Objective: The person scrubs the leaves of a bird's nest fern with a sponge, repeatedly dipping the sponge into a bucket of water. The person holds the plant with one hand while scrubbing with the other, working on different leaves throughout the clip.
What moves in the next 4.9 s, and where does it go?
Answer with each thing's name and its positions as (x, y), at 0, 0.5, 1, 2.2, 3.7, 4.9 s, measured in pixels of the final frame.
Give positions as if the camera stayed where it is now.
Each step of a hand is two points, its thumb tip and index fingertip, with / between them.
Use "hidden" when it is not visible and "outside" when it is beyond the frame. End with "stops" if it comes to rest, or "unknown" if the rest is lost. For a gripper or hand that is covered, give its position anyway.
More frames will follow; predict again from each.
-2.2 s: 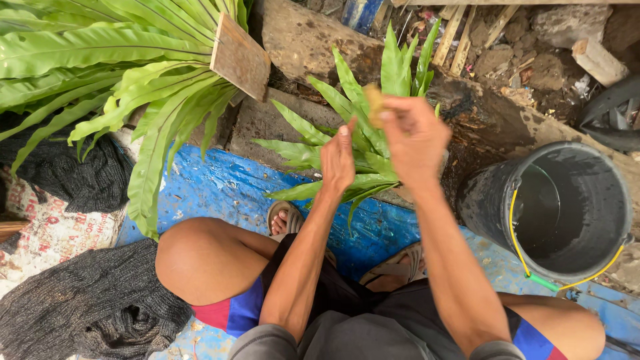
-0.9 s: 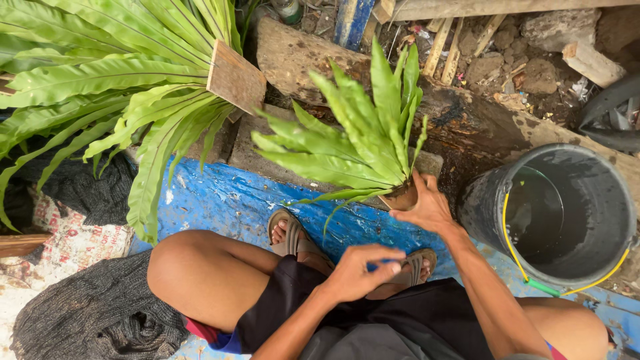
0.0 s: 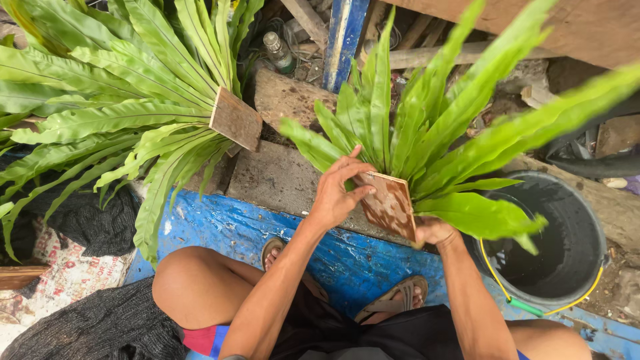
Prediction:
small bird's nest fern on wooden board: (410, 160) (390, 144) (395, 149) (376, 141) (368, 144) (369, 146)
yellow-brown sponge: hidden (444, 268) (507, 245) (376, 159) hidden (379, 129)
right hand: (418, 233)/(411, 190) (422, 261)/(413, 233) (504, 230)/(497, 214) (378, 161)/(378, 152) (376, 150)/(379, 145) (384, 132)/(389, 125)

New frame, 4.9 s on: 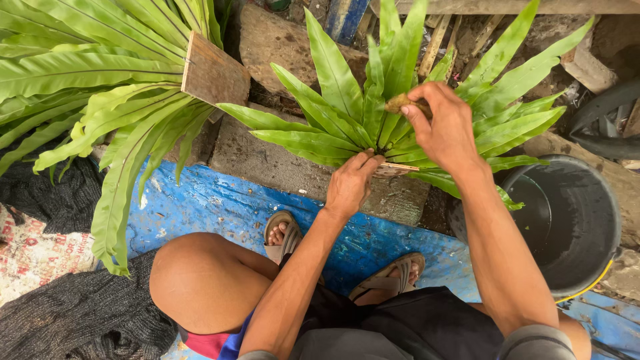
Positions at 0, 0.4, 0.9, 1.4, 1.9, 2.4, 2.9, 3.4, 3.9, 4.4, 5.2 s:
small bird's nest fern on wooden board: (380, 120) (382, 112) (379, 114) (378, 114) (380, 115) (379, 110) (380, 108) (380, 107) (375, 106) (370, 113) (405, 105)
yellow-brown sponge: (398, 103) (370, 128) (373, 125) (369, 124) (374, 119) (372, 142) (368, 144) (370, 140) (371, 138) (381, 126) (512, 206)
right hand: (405, 109)/(412, 100) (374, 132)/(377, 125) (376, 124)/(381, 121) (369, 125)/(383, 126) (378, 119)/(391, 119) (369, 149)/(369, 137) (369, 150)/(362, 142) (362, 145)/(363, 135) (367, 143)/(366, 137) (378, 104)/(385, 107) (524, 203)/(534, 173)

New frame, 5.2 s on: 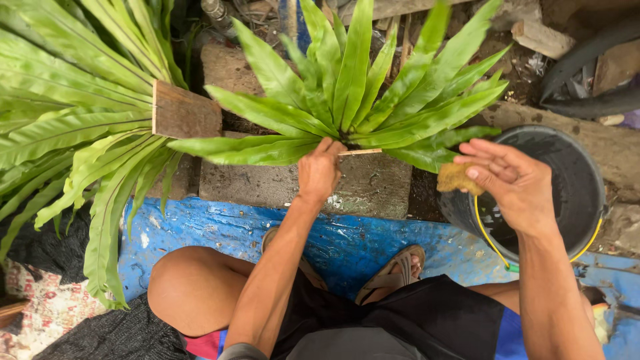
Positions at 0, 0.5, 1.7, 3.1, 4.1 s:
small bird's nest fern on wooden board: (350, 102) (376, 86) (381, 93) (362, 88) (363, 89)
yellow-brown sponge: (459, 178) (465, 204) (494, 195) (376, 112) hidden
left hand: (333, 164)/(343, 150) (361, 132)/(367, 123) (375, 127)/(374, 119) (357, 108)/(371, 98) (364, 116)/(371, 107)
right hand: (469, 172)/(472, 143) (471, 198)/(470, 172) (495, 201)/(494, 189) (382, 112)/(381, 109) (400, 76)/(409, 78)

